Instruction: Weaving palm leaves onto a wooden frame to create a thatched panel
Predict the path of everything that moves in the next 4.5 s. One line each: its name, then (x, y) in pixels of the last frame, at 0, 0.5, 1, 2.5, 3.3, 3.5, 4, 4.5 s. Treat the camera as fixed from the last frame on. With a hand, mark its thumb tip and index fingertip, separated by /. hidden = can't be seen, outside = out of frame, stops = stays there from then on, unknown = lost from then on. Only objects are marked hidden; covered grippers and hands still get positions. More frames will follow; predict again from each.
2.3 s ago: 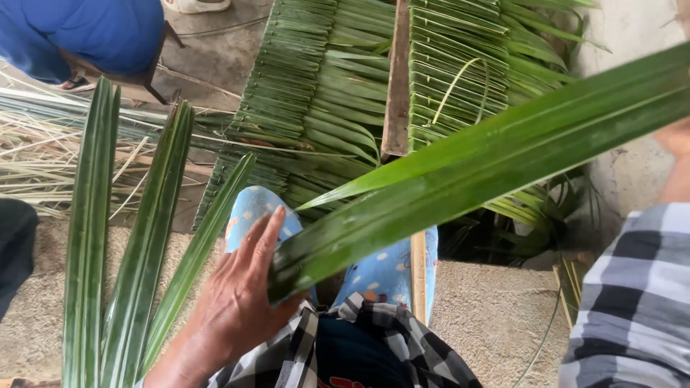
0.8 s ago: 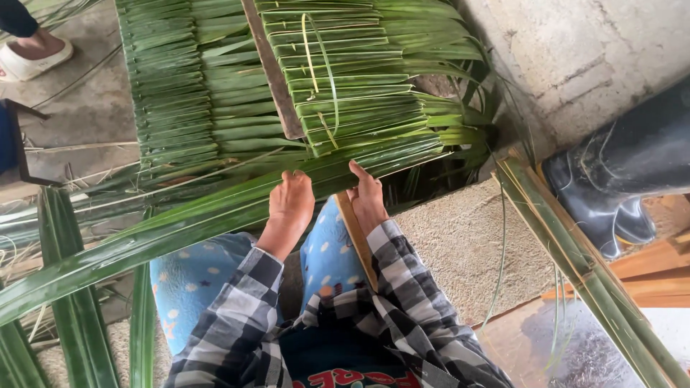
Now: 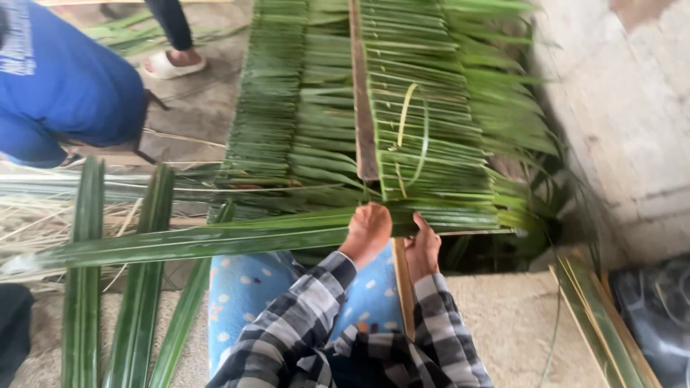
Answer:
long green palm leaf: (270, 234) (279, 223) (286, 227) (312, 225) (428, 201) (439, 200) (432, 203) (445, 207)
thatched leaf panel on bamboo slat: (420, 102) (420, 102) (420, 102) (430, 133) (429, 127) (425, 122) (411, 120) (407, 116)
left hand: (379, 215)/(375, 215) (392, 213)/(379, 205) (401, 224)/(398, 202) (413, 213)/(387, 231) (418, 182)/(405, 188) (402, 178)/(393, 183) (392, 187)/(387, 191) (383, 183)/(381, 189)
right hand: (413, 210)/(419, 221) (415, 211)/(423, 226) (416, 207)/(417, 223) (415, 211)/(413, 223) (416, 183)/(419, 194) (416, 187)/(406, 205) (436, 184)/(424, 193) (435, 200)/(439, 217)

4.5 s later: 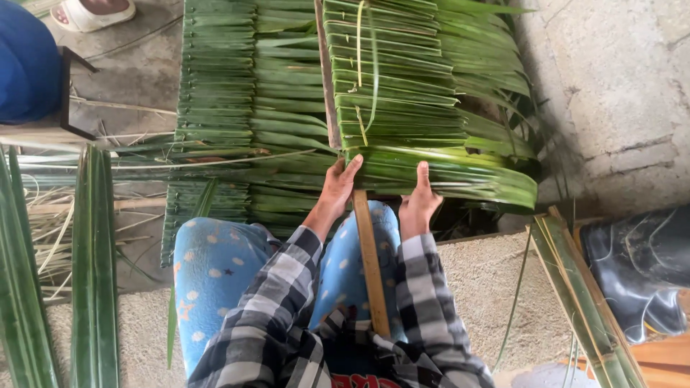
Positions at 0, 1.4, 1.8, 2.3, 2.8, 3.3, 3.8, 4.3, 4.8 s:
long green palm leaf: (431, 176) (419, 166) (420, 166) (424, 167) (421, 163) stops
left hand: (364, 153)/(361, 159) (341, 152)/(344, 163) (340, 149)/(343, 162) (343, 143)/(347, 162) (353, 144)/(349, 159) (355, 148)/(351, 154) stops
right hand: (421, 168)/(423, 185) (415, 146)/(422, 171) (414, 150)/(415, 170) (419, 156)/(413, 172) (417, 142)/(422, 167) (408, 157)/(403, 167) (403, 149)/(396, 161) (394, 144)/(400, 166) (372, 148)/(373, 158)

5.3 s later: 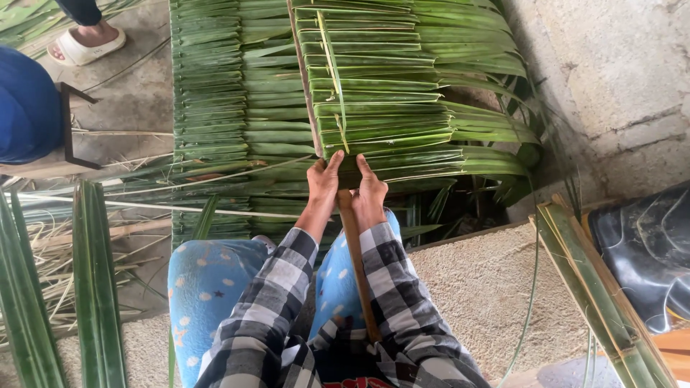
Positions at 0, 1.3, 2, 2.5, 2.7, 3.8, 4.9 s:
thin stitching strip: (333, 73) (332, 104) (335, 124) (361, 120) (350, 122) (358, 142) (356, 143)
left hand: (343, 153)/(339, 167) (329, 136)/(328, 140) (343, 148)/(341, 147) (346, 154)/(342, 156) (340, 154)/(341, 154) (301, 185)/(313, 173) (351, 192)/(344, 195)
right hand: (355, 154)/(361, 169) (354, 155)/(368, 173) (355, 157)/(366, 174) (353, 156)/(363, 169) (355, 159)/(361, 171) (356, 161)/(365, 174) (359, 160)/(372, 178)

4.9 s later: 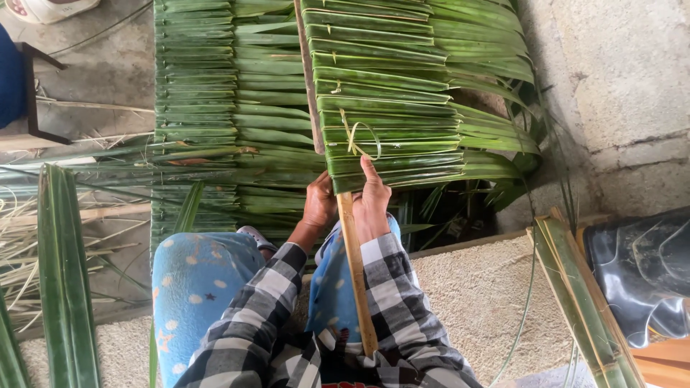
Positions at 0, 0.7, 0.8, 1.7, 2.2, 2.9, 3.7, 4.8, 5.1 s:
thatched leaf panel on bamboo slat: (379, 84) (378, 82) (378, 80) (380, 77) (378, 77) (380, 76) (379, 75) (358, 60) (357, 55)
thin stitching strip: (361, 138) (359, 136) (359, 136) (358, 134) (360, 132) (355, 147) (358, 126) (324, 154) (337, 235)
left hand: (352, 188)/(345, 190) (319, 166)/(324, 162) (317, 145)/(327, 140) (344, 132)/(348, 134) (346, 134)/(351, 131) (345, 148)/(345, 143) (358, 144)/(337, 124) (367, 232)/(368, 229) (411, 361)/(412, 353)
right hand: (362, 155)/(373, 174) (359, 156)/(367, 172) (359, 155)/(364, 170) (361, 155)/(365, 165) (360, 154)/(364, 164) (360, 155)/(363, 168) (360, 152)/(361, 166) (354, 149)/(373, 161) (350, 155)/(350, 160)

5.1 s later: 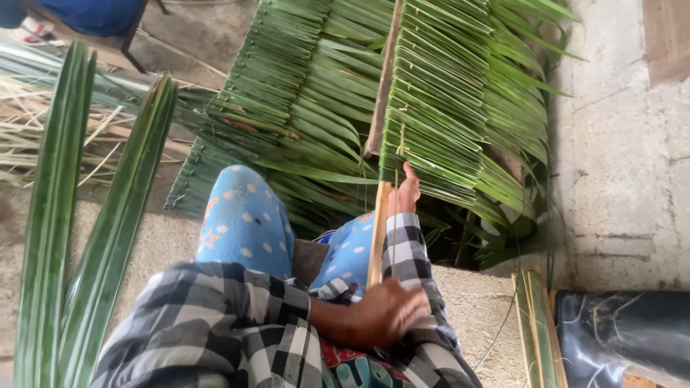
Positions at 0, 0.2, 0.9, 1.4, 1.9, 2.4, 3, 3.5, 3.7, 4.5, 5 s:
long green palm leaf: (433, 183) (433, 182) (432, 181) (433, 186) (432, 192) (430, 193) (456, 132) (451, 143) stops
thatched leaf panel on bamboo slat: (440, 92) (438, 92) (439, 85) (439, 95) (440, 89) (434, 58) (465, 17) (452, 66) stops
thin stitching strip: (397, 205) (396, 234) (409, 253) (454, 143) (443, 148) (440, 154) (445, 79) stops
left hand: (424, 315)/(425, 313) outside/(428, 373) outside (461, 48)/(459, 57) (435, 124)/(433, 121) (418, 138)/(422, 123) (415, 76)/(409, 82) (342, 149)/(343, 155) (296, 173)/(306, 174) (208, 199)/(219, 198) (114, 249)/(97, 243)
right hand: (406, 161)/(402, 166) (405, 160)/(402, 166) (405, 165)/(401, 174) (417, 174)/(398, 180) (385, 190)/(368, 185) (391, 196)/(364, 200) (409, 129)/(391, 146) (402, 166)/(371, 182) (410, 175)/(373, 194) (397, 188)/(389, 195) (402, 226)/(408, 213)

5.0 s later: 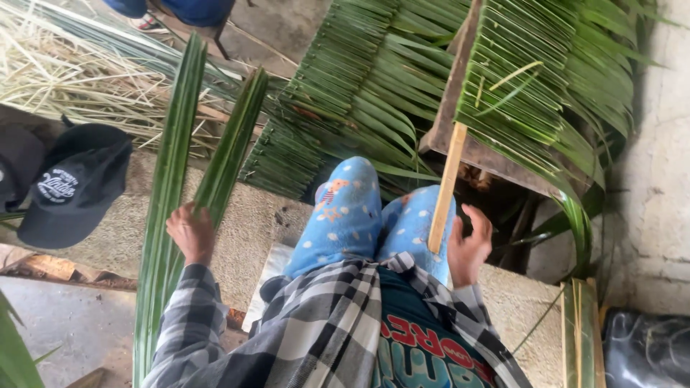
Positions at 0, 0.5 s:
left hand: (207, 209)/(195, 202) (231, 214)/(205, 200)
right hand: (458, 217)/(465, 206) (459, 237)/(459, 230)

